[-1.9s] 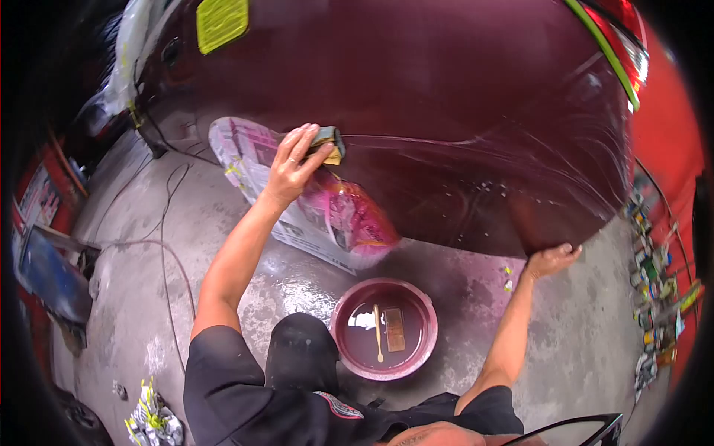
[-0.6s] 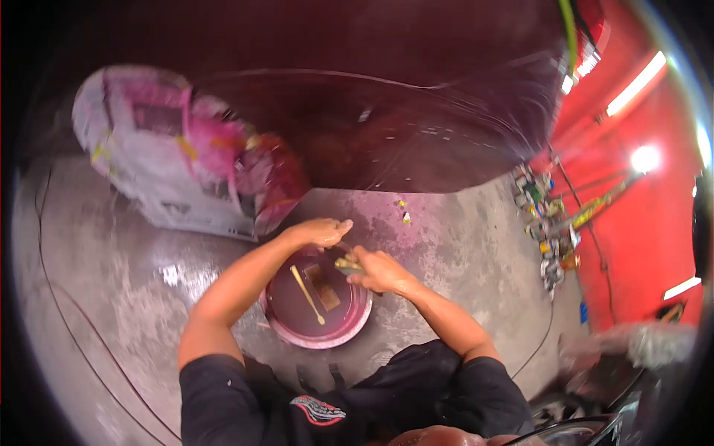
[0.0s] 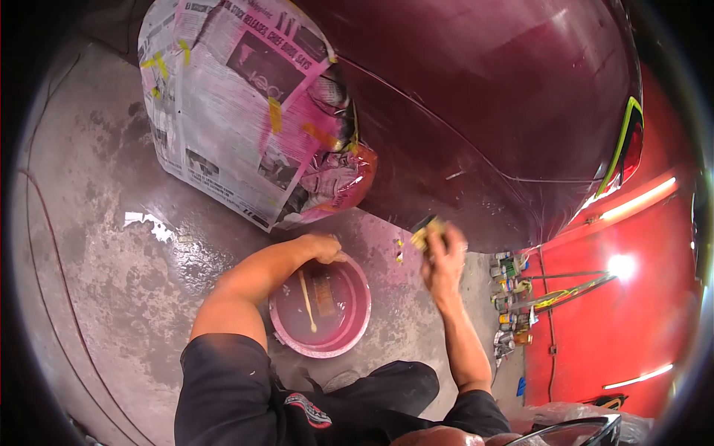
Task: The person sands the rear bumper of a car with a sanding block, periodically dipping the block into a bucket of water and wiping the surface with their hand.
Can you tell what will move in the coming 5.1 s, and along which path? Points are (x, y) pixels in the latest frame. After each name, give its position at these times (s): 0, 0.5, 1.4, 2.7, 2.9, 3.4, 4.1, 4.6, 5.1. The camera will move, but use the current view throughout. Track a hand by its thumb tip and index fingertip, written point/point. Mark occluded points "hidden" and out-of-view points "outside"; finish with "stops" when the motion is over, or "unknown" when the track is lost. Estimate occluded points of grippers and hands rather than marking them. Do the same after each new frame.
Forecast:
yellow sanding block wrapped in grey sandpaper: (426, 233) (368, 144) (403, 163) (358, 95) (366, 97) (344, 80) (386, 122) (398, 125) (411, 148)
left hand: (346, 259)/(334, 254) (339, 260)/(334, 257) (342, 261)/(335, 258) (328, 265)/(335, 253) (329, 258)/(334, 247) (332, 251)/(333, 250) (329, 253)/(333, 251) (330, 257)/(331, 249) (331, 259)/(330, 251)
right hand: (428, 251)/(429, 226) (388, 157)/(373, 139) (411, 174)/(405, 155) (376, 115)/(360, 85) (382, 117)/(368, 88) (362, 100)/(346, 75) (396, 141)/(383, 116) (397, 142)/(397, 121) (420, 162)/(416, 151)

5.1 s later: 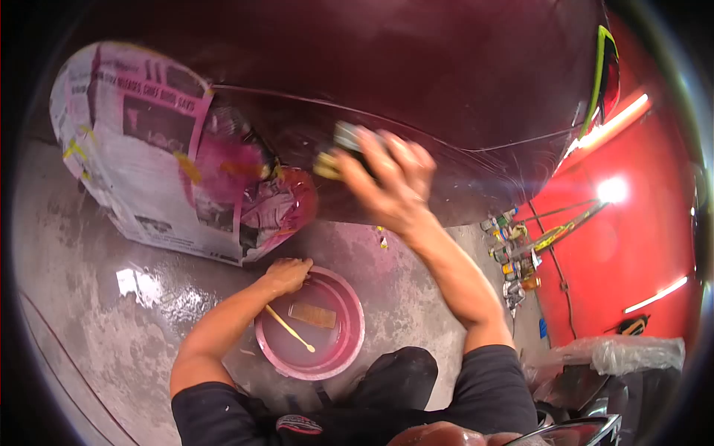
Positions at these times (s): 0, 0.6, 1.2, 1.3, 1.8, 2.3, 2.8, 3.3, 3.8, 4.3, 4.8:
yellow sanding block wrapped in grey sandpaper: (340, 153) (407, 212) (340, 167) (335, 214) (350, 212) (383, 269) (371, 166) (429, 179) (356, 167) (376, 156) (405, 172)
left hand: (307, 276)/(304, 269) (305, 273)/(304, 266) (304, 275)/(304, 269) (305, 274)/(305, 266) (322, 271)/(321, 251) (389, 275)/(397, 238) (341, 181)/(396, 153) (414, 186)/(436, 181) (342, 172)/(369, 166) (360, 162)/(387, 159) (389, 179)/(414, 175)
right hand: (356, 164)/(345, 156) (397, 210)/(397, 203) (332, 184)/(330, 170) (329, 217)/(329, 206) (347, 218)/(351, 205) (393, 247)/(368, 240) (336, 283)/(343, 255) (322, 279)/(320, 270) stops

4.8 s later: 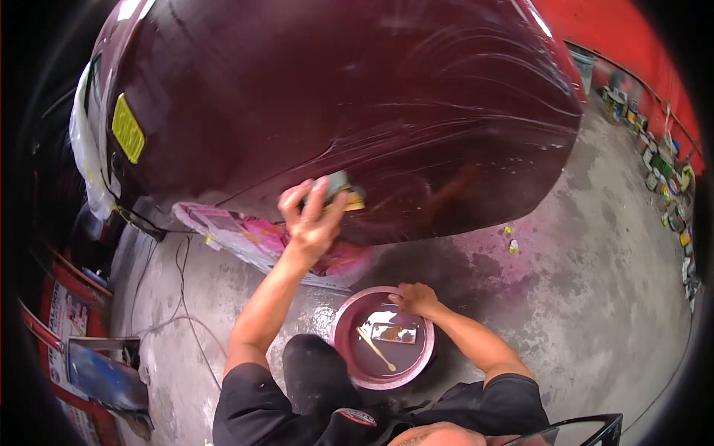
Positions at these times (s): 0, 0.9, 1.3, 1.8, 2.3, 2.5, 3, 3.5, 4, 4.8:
yellow sanding block wrapped in grey sandpaper: (341, 192) (406, 170) (432, 160) (456, 174) (486, 184) (590, 168) (518, 143) (488, 145) (513, 147) (591, 128)
left hand: (334, 203)/(342, 192) (394, 175)/(411, 165) (420, 166)/(446, 155) (431, 186)/(464, 175) (471, 190)/(495, 183) (574, 178)/(597, 170) (487, 156)/(519, 145) (463, 162)/(483, 146) (488, 162)/(514, 151) (565, 137)/(590, 128)

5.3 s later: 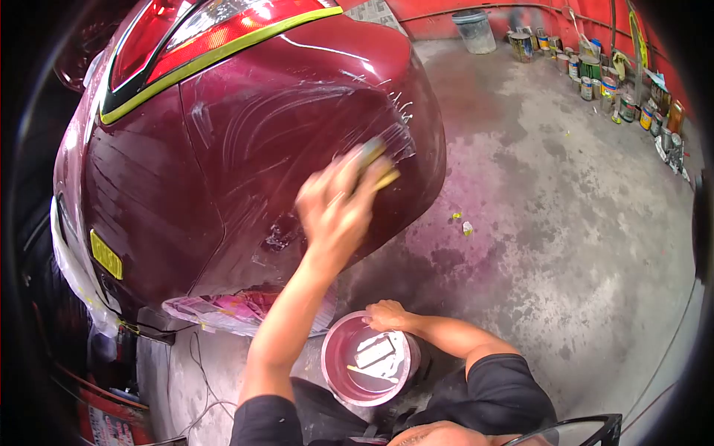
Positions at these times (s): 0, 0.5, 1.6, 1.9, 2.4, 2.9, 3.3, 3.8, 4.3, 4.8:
yellow sanding block wrapped in grey sandpaper: (375, 164) (339, 206) (250, 268) (310, 193) (291, 197) (346, 168) (414, 121) (408, 128) (382, 314) (379, 334)
left hand: (360, 184)/(372, 165) (329, 221)/(337, 206) (252, 275)/(249, 266) (308, 209)/(306, 196) (285, 217)/(285, 205) (337, 195)/(338, 177) (409, 147)/(415, 125) (393, 153)/(407, 132) (381, 309)/(353, 293) (372, 315)/(378, 325)
right hand: (364, 317)/(371, 316) (361, 318)/(370, 316) (358, 317)/(362, 310) (360, 315)/(365, 311) (358, 316)/(362, 311) (357, 316)/(361, 313) (361, 315)/(365, 311) (361, 315)/(367, 311) (402, 305)/(410, 291) (376, 343)/(376, 323)

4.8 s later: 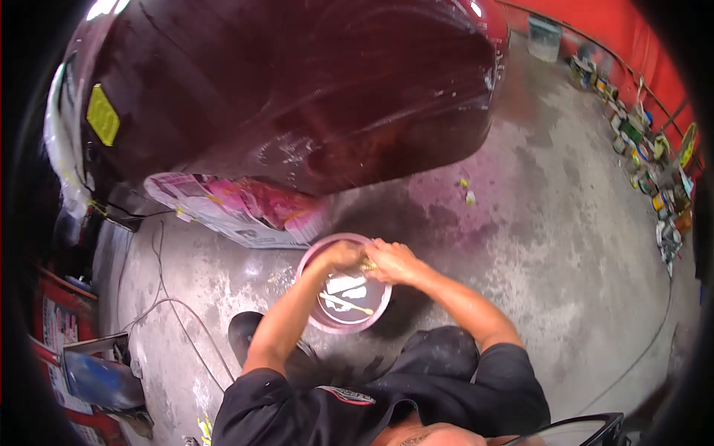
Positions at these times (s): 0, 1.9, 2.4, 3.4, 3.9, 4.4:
yellow sanding block wrapped in grey sandpaper: (367, 263) (458, 155) (388, 163) (482, 142) (409, 152) (407, 151)
left hand: (365, 243)/(365, 255) (344, 248)/(352, 237) stops
right hand: (366, 272)/(370, 251) (441, 155)/(454, 158) (381, 162)/(404, 164) (458, 147)/(477, 145) (403, 149)/(424, 147) (407, 153)/(429, 148)

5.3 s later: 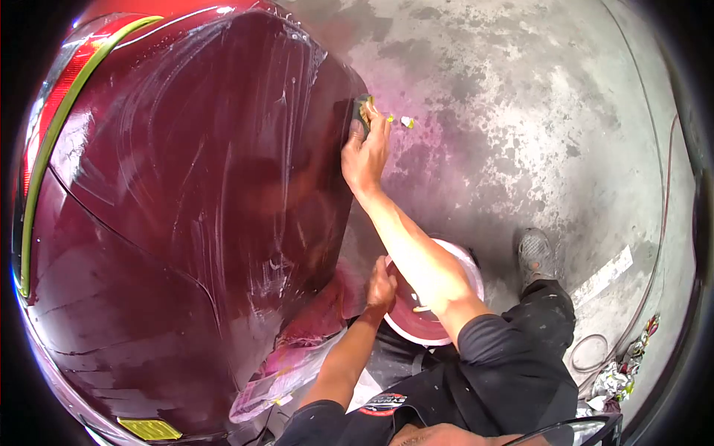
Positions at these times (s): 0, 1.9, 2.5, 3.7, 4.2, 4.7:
yellow sanding block wrapped in grey sandpaper: (361, 114) (340, 252) (364, 156) (352, 216) (353, 207) (359, 167)
right hand: (353, 135)/(364, 116) (339, 248)/(350, 236) (361, 167)/(367, 152) (348, 223)/(358, 204) (350, 216)/(359, 196) (358, 180)/(364, 159)

